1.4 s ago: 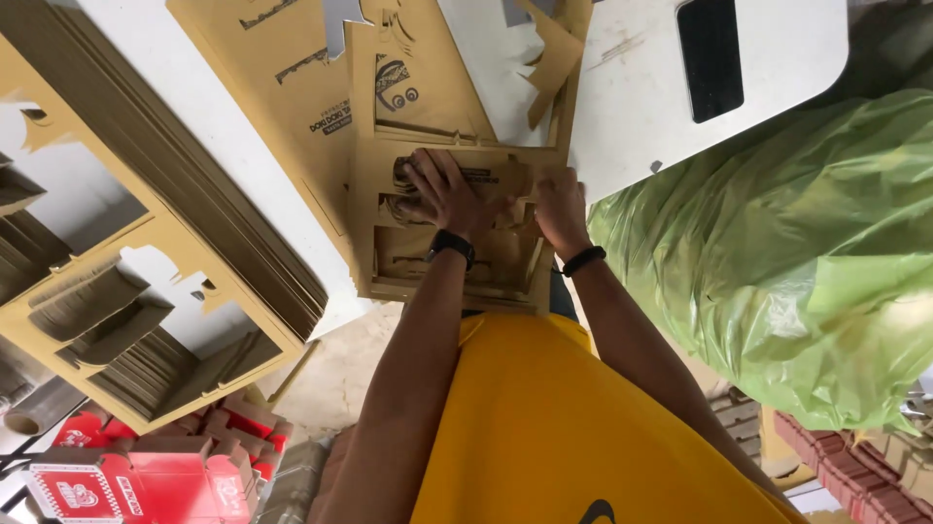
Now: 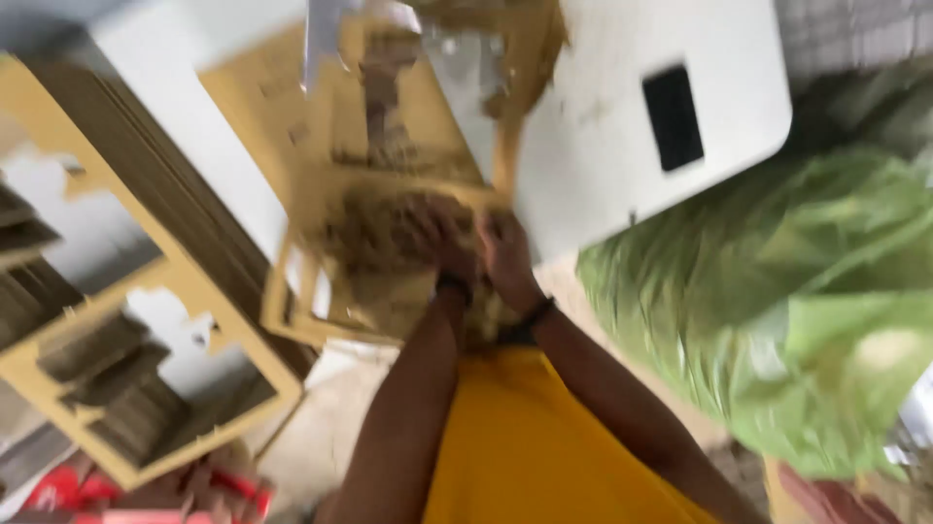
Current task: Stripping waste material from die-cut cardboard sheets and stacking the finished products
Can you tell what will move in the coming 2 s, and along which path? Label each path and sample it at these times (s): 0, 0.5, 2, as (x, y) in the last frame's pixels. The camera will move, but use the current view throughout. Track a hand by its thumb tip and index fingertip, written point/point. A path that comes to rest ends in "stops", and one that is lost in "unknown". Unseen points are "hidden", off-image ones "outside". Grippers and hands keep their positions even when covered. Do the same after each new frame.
die-cut cardboard waste frame: (415, 178) (431, 169) (505, 315)
printed die-cut cardboard blanks: (401, 233) (446, 219) (422, 237)
left hand: (459, 222)/(437, 193) (419, 218)/(397, 196) (607, 456)/(618, 470)
right hand: (478, 195)/(482, 202) (484, 206)/(483, 207) (615, 384)/(603, 373)

